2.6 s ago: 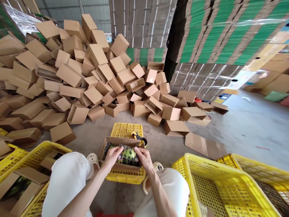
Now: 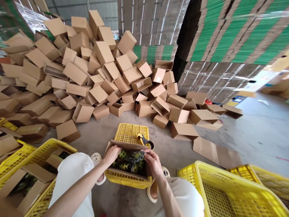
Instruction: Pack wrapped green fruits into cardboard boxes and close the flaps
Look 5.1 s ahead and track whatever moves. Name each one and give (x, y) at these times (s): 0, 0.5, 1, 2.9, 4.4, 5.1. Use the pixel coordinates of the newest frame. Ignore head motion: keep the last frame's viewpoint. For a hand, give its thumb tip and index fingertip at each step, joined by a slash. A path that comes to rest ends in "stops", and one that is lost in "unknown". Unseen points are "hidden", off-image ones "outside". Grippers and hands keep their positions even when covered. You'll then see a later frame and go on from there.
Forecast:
plastic-wrapped green fruit pack: (134, 159) (127, 157) (124, 161) (133, 157) (128, 162) (132, 162)
right hand: (144, 152)/(143, 152) (136, 156)/(134, 148) (133, 155)/(131, 164) (143, 158)/(140, 158) (134, 161)/(142, 157) (126, 165)/(126, 157)

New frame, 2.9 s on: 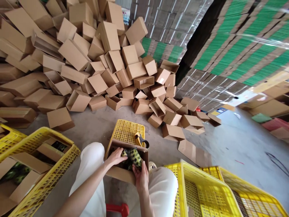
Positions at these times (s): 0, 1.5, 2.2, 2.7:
plastic-wrapped green fruit pack: (134, 157) (128, 160) (132, 160) (131, 162)
right hand: (144, 160)/(140, 158) (135, 161)/(141, 156) (126, 163)/(126, 155) (148, 171)/(152, 163)

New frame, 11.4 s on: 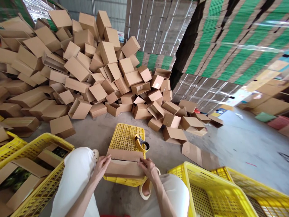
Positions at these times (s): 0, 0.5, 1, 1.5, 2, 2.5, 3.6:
left hand: (109, 158)/(110, 155) (113, 155)/(111, 142) (121, 159)/(117, 140) (116, 155)/(117, 140) unknown
right hand: (139, 162)/(139, 161) (141, 156)/(139, 153) (137, 157)/(140, 151) (140, 151)/(141, 149) (151, 161)/(147, 154) (144, 163)/(147, 150) (143, 166)/(141, 156)

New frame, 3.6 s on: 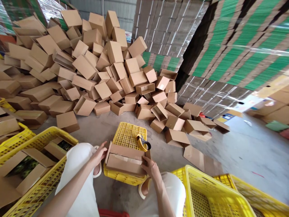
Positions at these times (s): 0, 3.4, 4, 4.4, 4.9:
left hand: (109, 147)/(108, 141) (110, 145)/(114, 148) (113, 153)/(117, 141) (113, 153)/(116, 142) (113, 152)/(113, 142)
right hand: (144, 166)/(142, 156) (133, 167)/(134, 147) (139, 158)/(141, 151) (139, 169)/(139, 161) (139, 157)/(148, 147)

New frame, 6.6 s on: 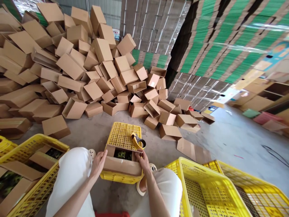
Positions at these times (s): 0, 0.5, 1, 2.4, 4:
right hand: (136, 152)/(137, 149) (138, 152)/(139, 157) (137, 160)/(137, 160) (129, 174)/(129, 163) (131, 169)/(136, 159)

